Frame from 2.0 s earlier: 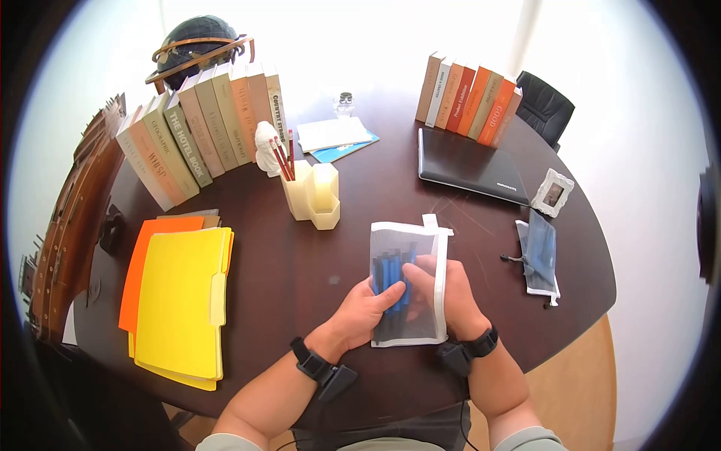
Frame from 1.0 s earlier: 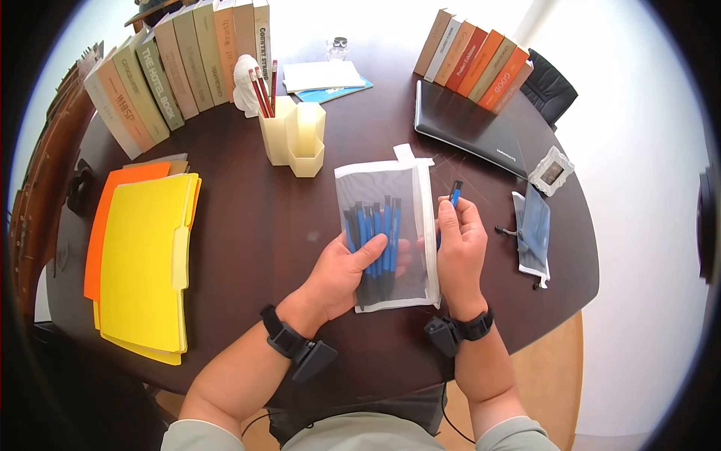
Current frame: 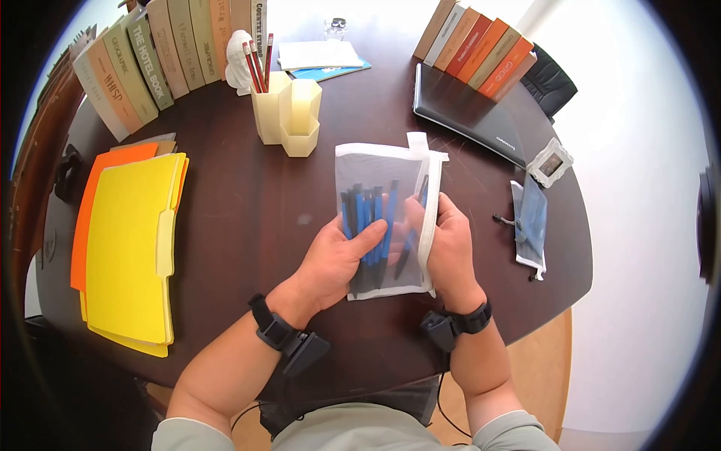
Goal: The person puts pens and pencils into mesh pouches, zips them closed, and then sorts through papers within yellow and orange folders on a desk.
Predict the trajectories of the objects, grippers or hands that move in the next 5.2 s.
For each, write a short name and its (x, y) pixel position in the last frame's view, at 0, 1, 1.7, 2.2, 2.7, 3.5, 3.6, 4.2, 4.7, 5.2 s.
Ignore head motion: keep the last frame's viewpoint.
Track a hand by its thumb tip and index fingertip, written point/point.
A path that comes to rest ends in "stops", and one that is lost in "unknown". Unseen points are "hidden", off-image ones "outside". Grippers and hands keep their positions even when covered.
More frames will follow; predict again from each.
bunch of blue pens: (372, 230) (376, 237) (387, 237) (383, 230) (378, 230) (381, 231) (381, 231) (383, 233) (390, 232) (383, 234)
left hand: (383, 218)/(390, 206) (380, 220)/(389, 215) (389, 224)/(395, 216) (381, 224)/(391, 217) (373, 214)/(386, 206) (370, 211)/(387, 205) (369, 210)/(387, 204) (364, 211)/(385, 210) (362, 204)/(388, 206) (358, 206)/(384, 212)
right hand: (411, 201)/(407, 209) (406, 210)/(398, 217) (402, 223)/(391, 223) (401, 219)/(394, 216) (401, 213)/(397, 203) (395, 224)/(393, 213) (398, 219)/(396, 211) (390, 236)/(387, 218) (400, 229)/(392, 213) (389, 236)/(388, 215)

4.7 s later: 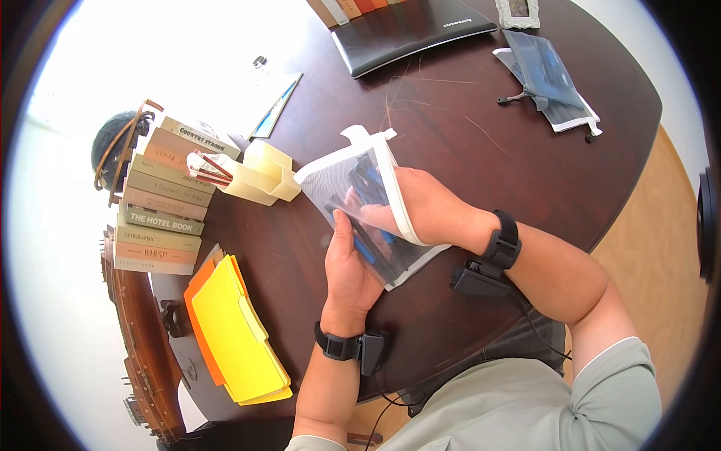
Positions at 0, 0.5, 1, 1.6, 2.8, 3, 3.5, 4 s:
bunch of blue pens: (375, 213) (374, 218) (379, 214) (377, 213) (375, 213) (376, 210) (386, 181) (390, 165)
left hand: (332, 210)/(368, 187) (335, 212)/(371, 193) (336, 210)/(369, 187) (330, 211)/(366, 187) (334, 211)/(372, 192) (330, 211)/(363, 187) (321, 214)/(351, 182) (322, 213)/(350, 180)
right hand: (369, 211)/(363, 197) (367, 222)/(366, 199) (368, 214)/(373, 198) (370, 217)/(368, 194) (367, 222)/(370, 205) (371, 216)/(372, 202) (370, 194)/(369, 187) (371, 175)/(370, 174)

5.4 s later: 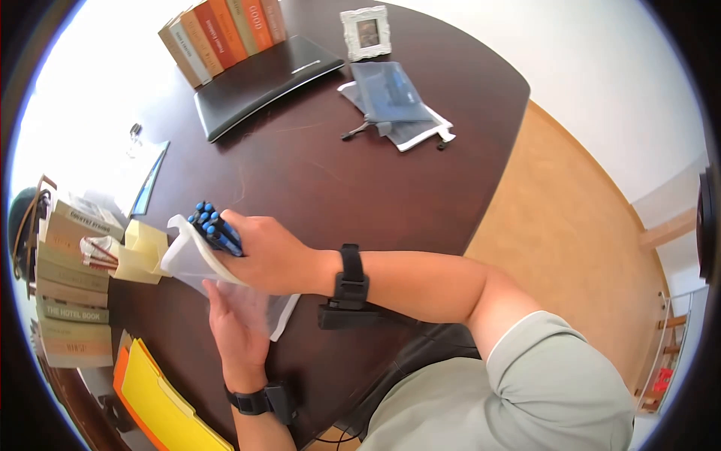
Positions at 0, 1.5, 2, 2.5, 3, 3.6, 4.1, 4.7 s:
bunch of blue pens: (223, 236) (239, 226) (207, 147) (94, 212) (109, 212) (125, 213) (130, 218) (130, 226)
right hand: (211, 255)/(222, 238) (221, 220)/(228, 219) (187, 143)/(200, 129) (85, 215)/(96, 205) (101, 221)/(114, 214) (122, 230)/(131, 221) (124, 235)/(129, 207) (207, 150)/(211, 136)

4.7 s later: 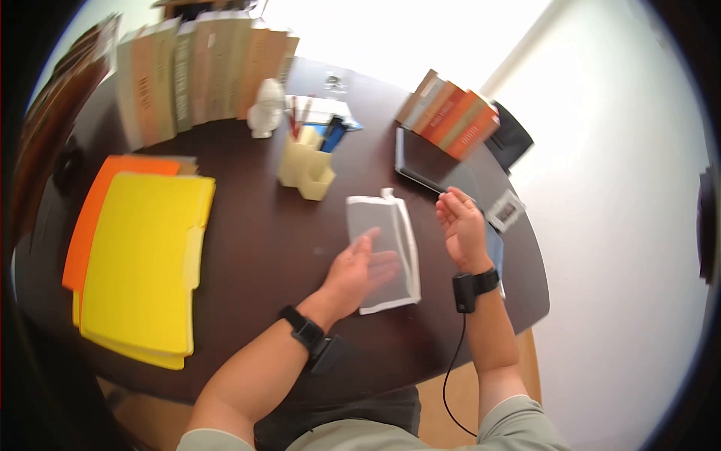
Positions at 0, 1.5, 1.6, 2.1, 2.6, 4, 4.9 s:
white mesh zipper pouch: (383, 253) (376, 260) (375, 258) (388, 250) (373, 234) (406, 241) (406, 241)
left hand: (365, 237)/(378, 234) (379, 246)/(388, 241) (378, 246)/(388, 241) (378, 250)/(388, 243) (360, 241)/(373, 228) (382, 261)/(383, 242) (384, 260)/(387, 247)
right hand: (449, 196)/(447, 189) (430, 268)/(421, 262) (416, 265)/(411, 255) (427, 264)/(425, 252) (439, 265)/(432, 257) (482, 269)/(503, 259) (511, 265)/(515, 258)

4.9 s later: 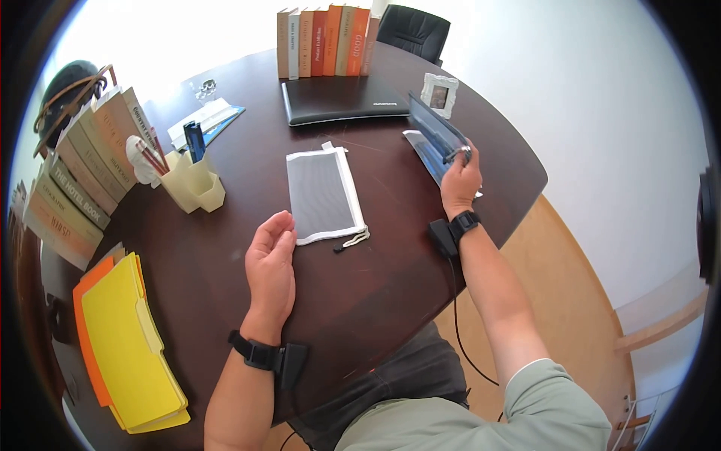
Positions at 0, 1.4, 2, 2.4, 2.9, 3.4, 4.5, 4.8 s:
gray mesh zipper pouch with pens: (438, 130) (258, 226) (282, 236) (290, 233) (291, 232) (270, 227) (286, 229) (274, 224)
left hand: (287, 231)/(288, 214) (229, 221)/(247, 212) (254, 220)/(279, 218) (265, 220)/(284, 217) (263, 218)/(282, 213) (236, 222)/(257, 211) (277, 237)/(294, 225) (288, 247)/(290, 234)
right hand: (461, 151)/(463, 141) (319, 220)/(310, 218) (329, 201)/(318, 193) (321, 206)/(310, 196) (322, 201)/(309, 187) (313, 226)/(300, 208) (324, 186)/(323, 188) (322, 202)/(313, 199)

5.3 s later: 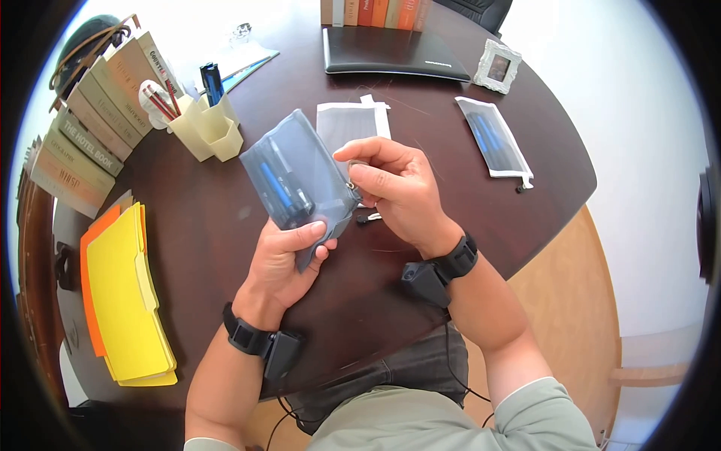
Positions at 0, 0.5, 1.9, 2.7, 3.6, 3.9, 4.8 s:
left hand: (321, 223)/(318, 200) (324, 227)/(323, 204) (278, 189)/(298, 171) (283, 191)/(299, 170) (283, 190)/(305, 170) stops
right hand: (353, 169)/(341, 163) (354, 161)/(350, 159) (351, 150)/(353, 135) (327, 180)/(335, 149) (330, 176)/(335, 150) (332, 173)/(342, 161) (331, 172)/(332, 151)

